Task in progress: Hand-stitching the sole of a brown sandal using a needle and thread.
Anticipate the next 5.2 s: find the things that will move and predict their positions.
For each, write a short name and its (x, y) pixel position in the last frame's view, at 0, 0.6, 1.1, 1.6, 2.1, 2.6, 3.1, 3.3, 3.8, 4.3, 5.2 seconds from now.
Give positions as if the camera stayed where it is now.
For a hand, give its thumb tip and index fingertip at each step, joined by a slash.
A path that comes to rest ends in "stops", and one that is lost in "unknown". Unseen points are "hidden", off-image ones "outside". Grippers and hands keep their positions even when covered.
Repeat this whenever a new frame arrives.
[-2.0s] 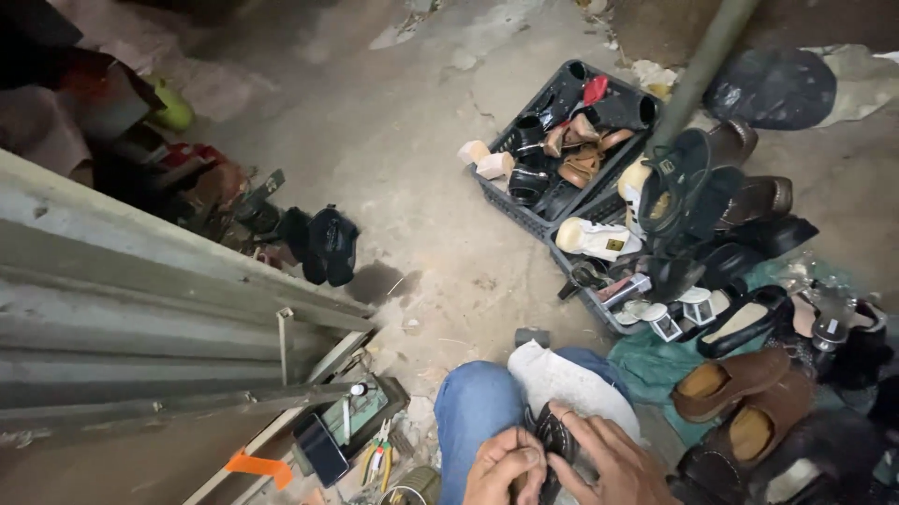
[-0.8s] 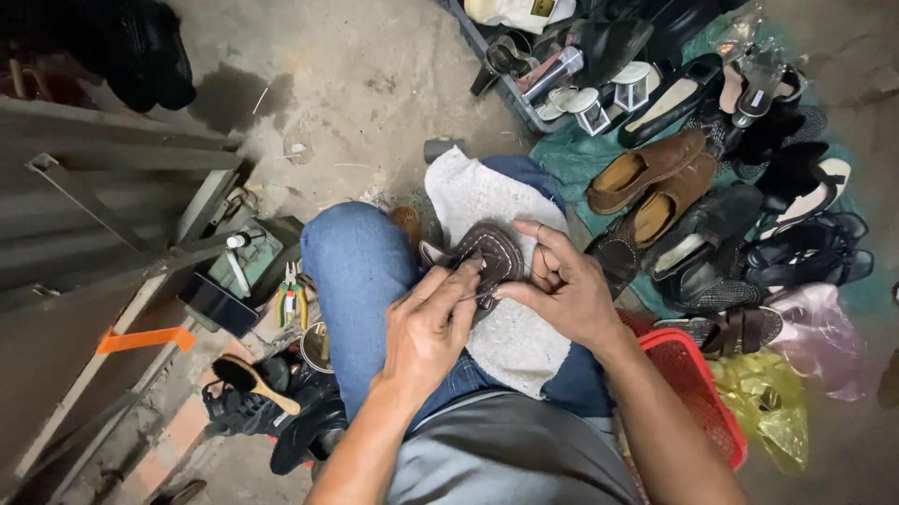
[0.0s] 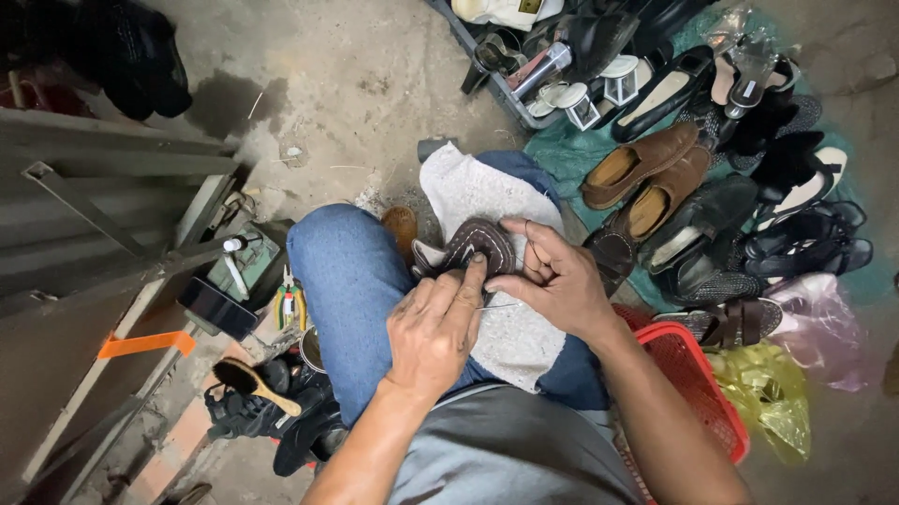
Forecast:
brown sandal with white stitching: (475, 255) (477, 263) (477, 261) (482, 256) (468, 264) (467, 266) (470, 263) (468, 261) (491, 287) (507, 275) (513, 261)
stitching awl: (447, 290) (444, 294) (448, 290) (452, 289) (457, 310) (473, 316) (474, 310) (475, 306) (430, 295) (498, 285) (488, 261)
dark sewing thread: (530, 248) (534, 248) (534, 248) (533, 248) (549, 253) (543, 269) (536, 287) (532, 289) hidden hidden hidden
left hand: (472, 283)/(487, 256) (472, 283)/(460, 251) (475, 275)/(466, 261) (482, 275)/(480, 276) (490, 314)/(490, 316) (512, 321)/(514, 311) (510, 315)/(513, 311) (511, 302)/(514, 303) (448, 329)/(461, 303) (489, 324)/(503, 288) (469, 295)/(500, 253)
right hand: (495, 284)/(507, 222) (498, 285)/(510, 224) (498, 285)/(512, 224) (498, 287)/(511, 226) (573, 244)/(581, 246) (646, 266)/(635, 333) (526, 291)/(538, 275) (526, 294)/(540, 287) (552, 277)/(560, 287) (531, 282)/(530, 256) (511, 266)/(537, 270)

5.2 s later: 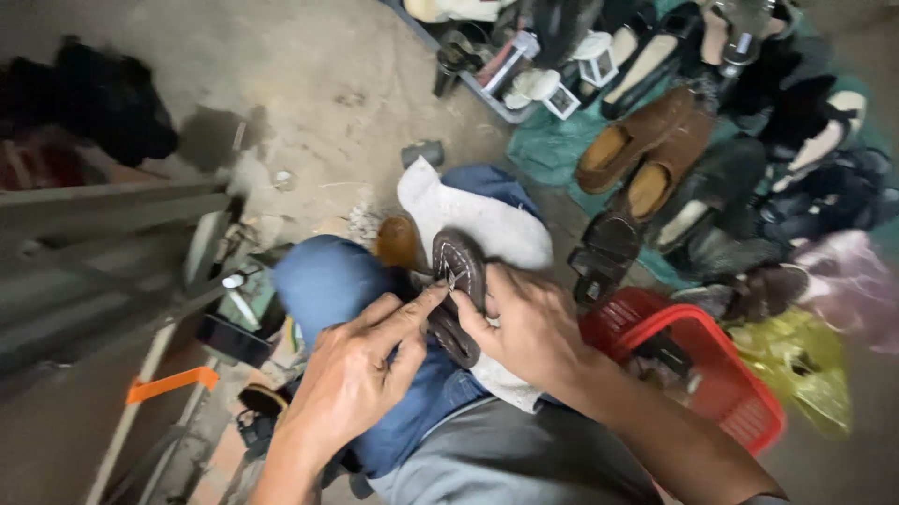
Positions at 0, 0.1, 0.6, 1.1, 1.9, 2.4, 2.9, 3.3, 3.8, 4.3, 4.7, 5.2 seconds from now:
brown sandal with white stitching: (458, 295) (453, 292) (447, 274) (448, 276) (441, 321) (433, 319) (420, 321) (401, 321) (416, 333) (429, 313) (436, 289) (436, 307)
stitching awl: (428, 302) hidden hidden hidden (404, 300) (397, 295) (307, 353) (343, 330) (362, 334) (378, 329) (413, 344) (417, 302)
dark sewing thread: hidden hidden hidden hidden hidden hidden hidden (365, 299) (383, 306) (473, 272) (484, 264) (481, 261)
left hand: (413, 340)/(440, 291) (403, 333)/(429, 291) (403, 319)/(431, 272) (413, 312)/(437, 275) (412, 319)/(408, 295) (406, 308)/(406, 296) (338, 343)/(319, 366) (311, 319)/(364, 356) (331, 313)/(389, 346) (413, 314)/(405, 301) (445, 344)/(443, 336) (416, 281)/(418, 264)
right hand: (463, 295)/(488, 298) (455, 291)/(479, 290) (438, 297)/(466, 297) (442, 300)/(463, 293) (461, 293)/(459, 281) (441, 289)/(427, 277) (438, 292)/(423, 261) (482, 364)/(480, 363) (420, 298)/(385, 275) (452, 290)/(432, 240) (457, 284)/(448, 203) (457, 282)/(450, 205)

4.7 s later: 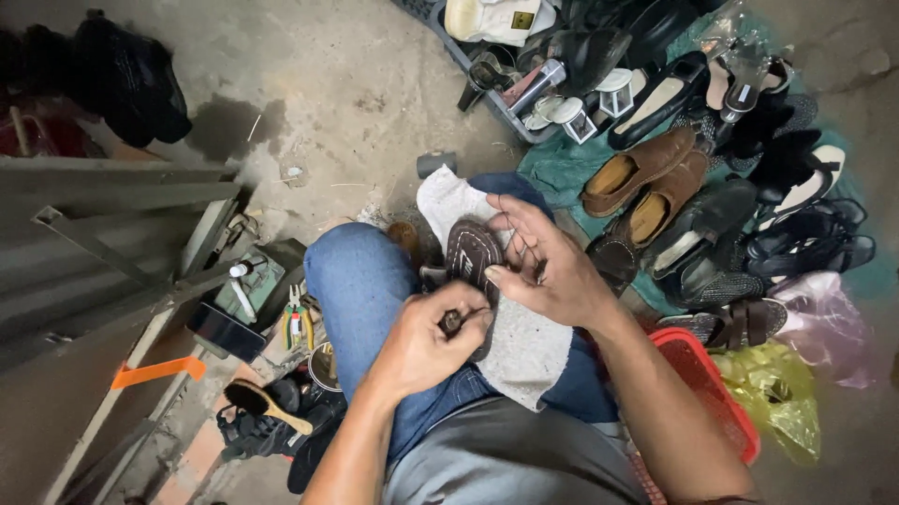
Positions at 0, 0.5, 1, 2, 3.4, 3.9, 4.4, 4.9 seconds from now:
brown sandal with white stitching: (475, 274) (476, 289) (481, 287) (483, 280) (520, 352) (533, 338) stops
stitching awl: (451, 321) (461, 281) (445, 288) (453, 285) (445, 338) (446, 300) (489, 315) (487, 315)
dark sewing thread: (525, 252) (524, 250) (464, 259) (465, 259) hidden hidden hidden hidden
left hand: (482, 325)/(482, 316) (463, 260)/(466, 245) (472, 282)/(481, 289) (476, 278)/(477, 293) (481, 328)/(491, 316) (450, 335)/(452, 300) (482, 341)/(493, 302) (481, 338)/(490, 300)
right hand: (495, 271)/(496, 193) (495, 269)/(498, 195) (516, 269)/(510, 239) (503, 282)/(514, 263) (527, 342)/(502, 309) (538, 319)/(519, 304) stops

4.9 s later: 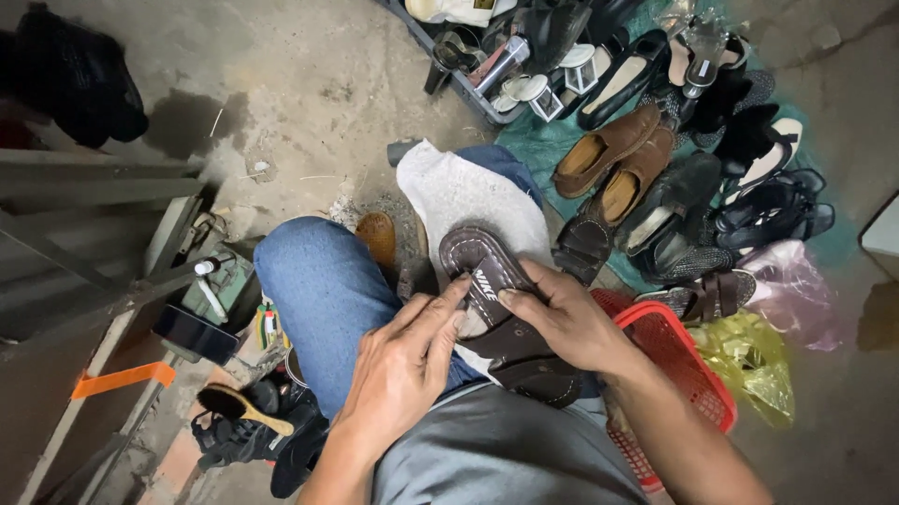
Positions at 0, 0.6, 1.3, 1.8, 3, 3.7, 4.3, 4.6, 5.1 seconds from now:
brown sandal with white stitching: (507, 316) (505, 319) (471, 340) (446, 279) (475, 334) (463, 337) (444, 320) (448, 334) (455, 330)
stitching awl: (459, 297) (460, 297) (401, 272) hidden (407, 269) (406, 265) (396, 256) stops
left hand: (455, 321)/(462, 282) (448, 323)/(462, 284) (380, 298)/(411, 271) (398, 284)/(421, 250) (400, 286)/(414, 272) (405, 267)/(403, 285) (396, 244)/(391, 266) (402, 269)/(393, 273) (412, 273)/(379, 281)
right hand: (507, 300)/(497, 292) (511, 308)/(495, 295) (432, 289)/(454, 275) (437, 267)/(452, 266) (510, 222)/(496, 221) (475, 280)/(468, 282) (460, 249)/(409, 206) (458, 246)/(398, 228) (462, 234)/(405, 233)

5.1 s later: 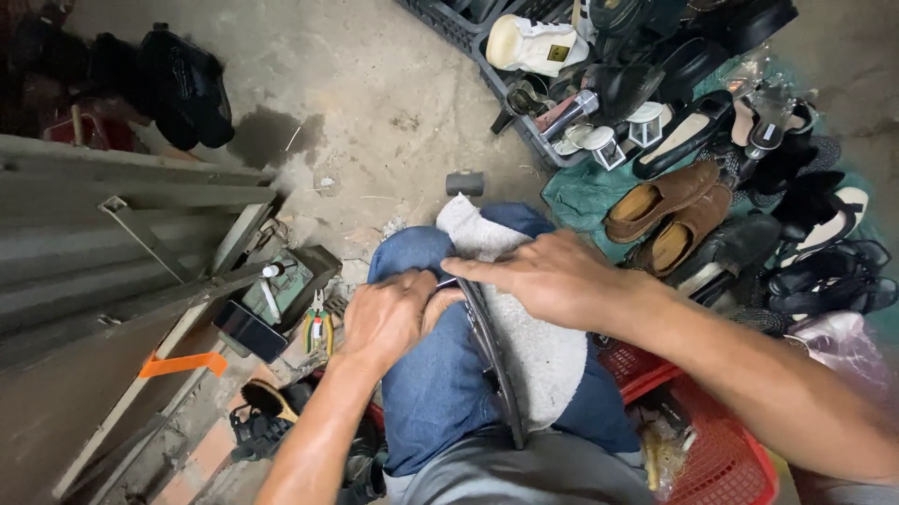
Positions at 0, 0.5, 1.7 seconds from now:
brown sandal with white stitching: (492, 355) (482, 344) (490, 325)
stitching awl: (444, 283) (377, 316) (423, 300)
dark sewing thread: hidden (422, 291) (449, 284)
left hand: (458, 296)/(425, 299) (401, 321)/(367, 344) (440, 305)/(437, 317)
right hand: (509, 266)/(455, 259) (500, 265)/(450, 246) (490, 284)/(495, 247)

